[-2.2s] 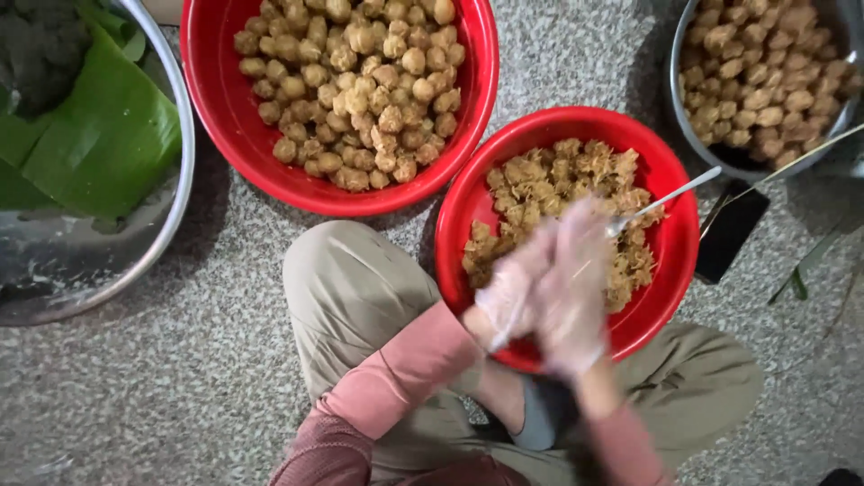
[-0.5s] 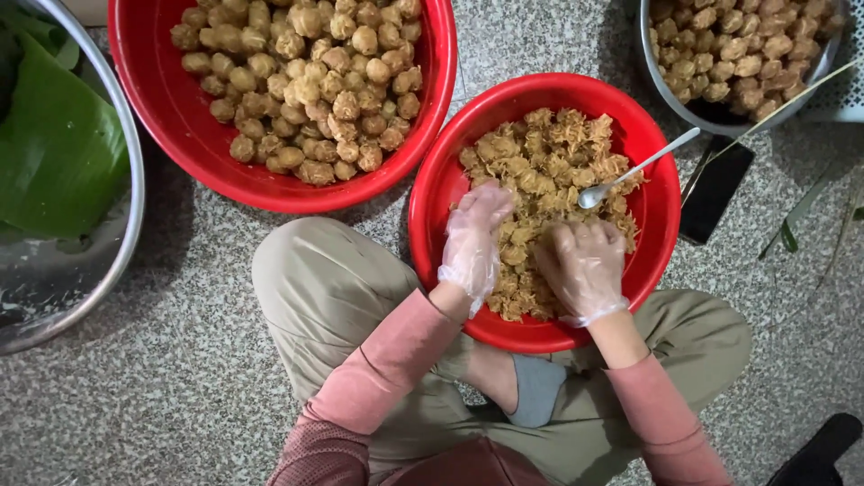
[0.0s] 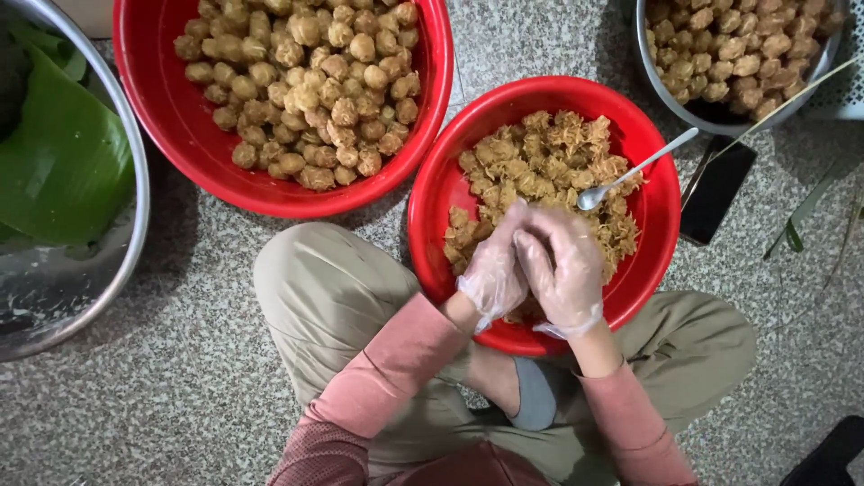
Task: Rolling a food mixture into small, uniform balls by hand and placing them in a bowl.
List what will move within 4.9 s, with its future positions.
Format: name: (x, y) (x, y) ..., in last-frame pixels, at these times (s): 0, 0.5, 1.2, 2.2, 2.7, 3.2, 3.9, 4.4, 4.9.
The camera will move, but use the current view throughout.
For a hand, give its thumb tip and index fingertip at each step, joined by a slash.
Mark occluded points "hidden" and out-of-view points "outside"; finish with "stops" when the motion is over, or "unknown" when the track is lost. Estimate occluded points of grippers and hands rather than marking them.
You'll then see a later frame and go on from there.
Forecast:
left hand: (521, 197)/(552, 213) (527, 209)/(543, 198) (469, 195)/(506, 187) (541, 224)/(557, 213) (531, 251)/(553, 195) (522, 245)/(541, 207) (497, 208)/(513, 201) (546, 242)/(570, 229) (528, 227)/(572, 211)
right hand: (521, 237)/(526, 216) (505, 285)/(556, 199) (538, 271)/(534, 248) (543, 273)/(549, 243) (525, 257)/(563, 185) (547, 268)/(547, 221) (557, 236)/(558, 192) (537, 273)/(550, 219) (522, 259)/(540, 238)

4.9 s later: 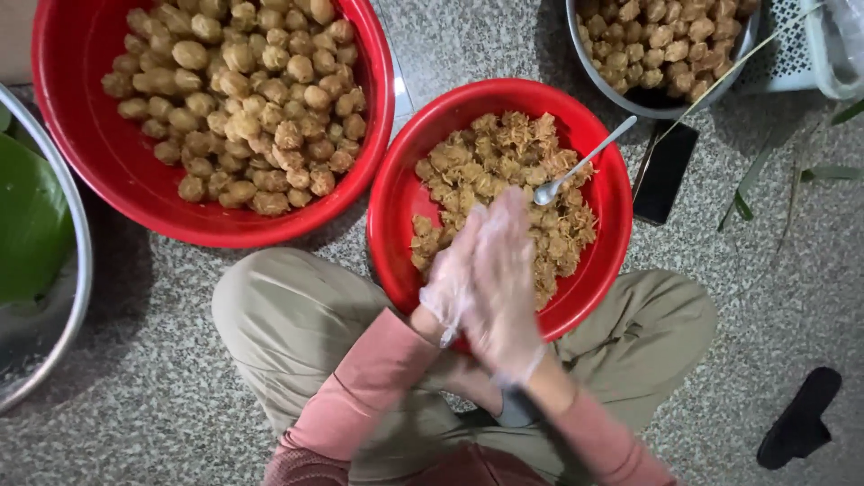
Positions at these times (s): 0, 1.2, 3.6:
left hand: (471, 219)/(512, 198) (322, 173)/(365, 140) (343, 154)/(386, 131)
right hand: (456, 255)/(475, 231) (464, 216)/(427, 182) (540, 219)/(531, 201)

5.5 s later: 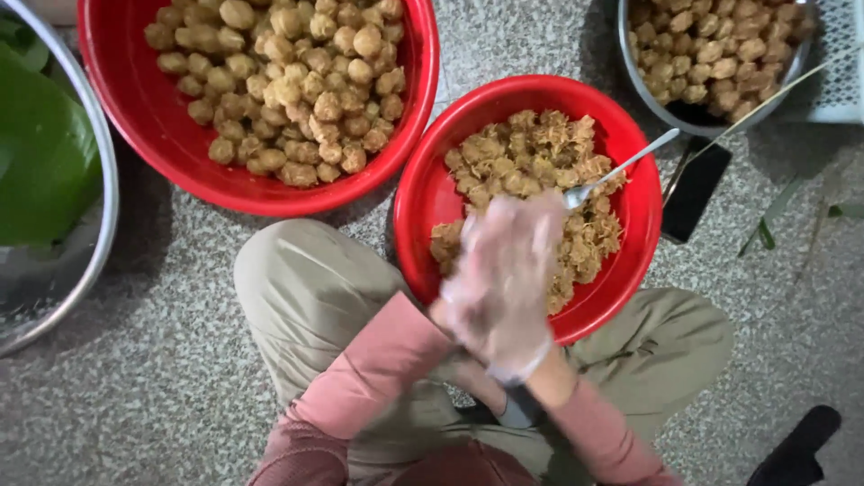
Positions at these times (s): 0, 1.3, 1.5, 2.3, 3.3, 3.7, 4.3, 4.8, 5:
small golden food ball: hidden hidden hidden hidden (509, 238) (520, 222) hidden hidden hidden
small golden food ball: hidden hidden hidden hidden hidden hidden (565, 233) (440, 188) (444, 180)
left hand: (475, 214)/(518, 202) (337, 164)/(365, 124) (346, 166)/(372, 128) (507, 206)/(530, 198) (499, 196)/(538, 226) (510, 200)/(542, 193) (369, 137)/(398, 124) (269, 115)/(195, 102) (276, 123)/(216, 102)
right hand: (463, 292)/(484, 221) (467, 240)/(454, 220) (474, 243)/(476, 236) (493, 253)/(525, 197) (570, 234)/(583, 201) (547, 241)/(558, 221) (549, 237)/(570, 222) (450, 213)/(441, 211) (447, 210)/(427, 199)

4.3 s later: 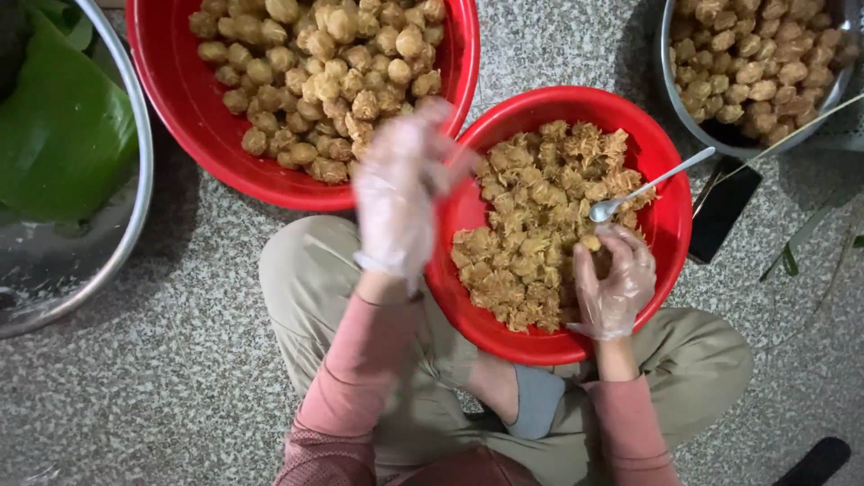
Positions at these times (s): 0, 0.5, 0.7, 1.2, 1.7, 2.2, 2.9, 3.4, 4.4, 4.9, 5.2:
small golden food ball: (590, 243) (467, 188) (470, 180) (478, 163) (461, 160) hidden hidden hidden hidden hidden hidden
left hand: (415, 131)/(443, 120) (315, 100)/(241, 81) (321, 109)/(259, 83) (336, 112)/(287, 79) (339, 107)/(284, 71) (345, 115)/(291, 78) (551, 253)/(555, 210) (527, 227)/(548, 222) (314, 147)/(313, 90) (354, 139)/(362, 93) (389, 145)/(408, 112)
right hand: (574, 246)/(597, 233) (475, 214)/(466, 211) (471, 210)/(452, 197) (491, 201)/(488, 184) (473, 169)/(462, 142) (466, 242)/(455, 226) (538, 240)/(553, 191) (520, 276)/(545, 196) (464, 207)/(448, 182) (460, 260)/(464, 246) (479, 259)/(484, 242)

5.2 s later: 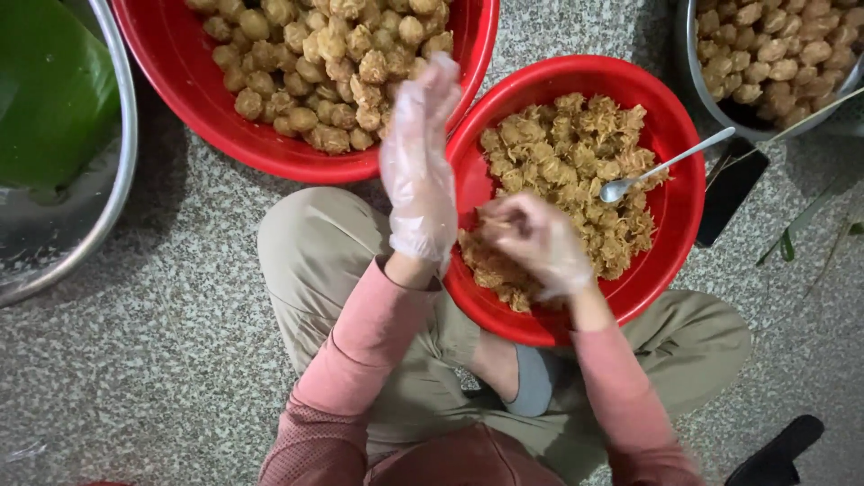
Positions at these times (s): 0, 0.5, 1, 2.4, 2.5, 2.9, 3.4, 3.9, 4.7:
left hand: (415, 104)/(434, 68) (553, 206)/(563, 154) (540, 188)/(565, 175) (396, 104)/(408, 38) (478, 116)/(512, 72) (530, 153)/(580, 130) (549, 213)/(543, 157) (363, 74)/(437, 27) (350, 93)/(391, 42)
right hand: (491, 234)/(497, 216) (549, 208)/(567, 137) (526, 209)/(568, 110) (478, 221)/(490, 218) (518, 201)/(517, 189) (528, 220)/(592, 145) (528, 201)/(572, 116) (512, 187)/(503, 161) (475, 244)/(474, 229)

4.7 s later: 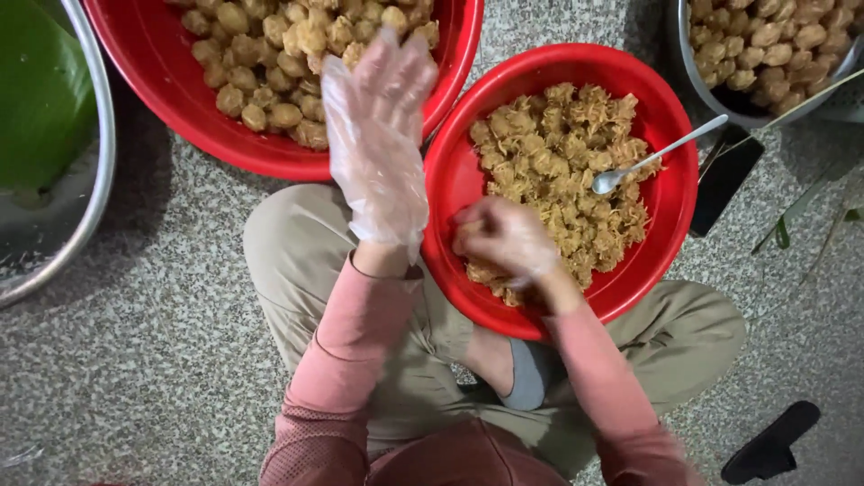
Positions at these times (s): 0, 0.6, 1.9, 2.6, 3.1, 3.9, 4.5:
shredded food mixture clump: (468, 235) (594, 199) hidden hidden hidden hidden hidden
left hand: (335, 101)/(376, 46) (585, 202)/(586, 185) (559, 153)/(611, 158) (407, 195)/(426, 83) (389, 176)/(350, 43) (382, 95)/(382, 24) (382, 75)/(387, 20)
right hand: (470, 243)/(469, 228) (612, 197)/(616, 186) (533, 192)/(599, 81) (509, 203)/(501, 173) (503, 166)/(503, 131) (512, 133)/(506, 91) (498, 130)/(490, 105)

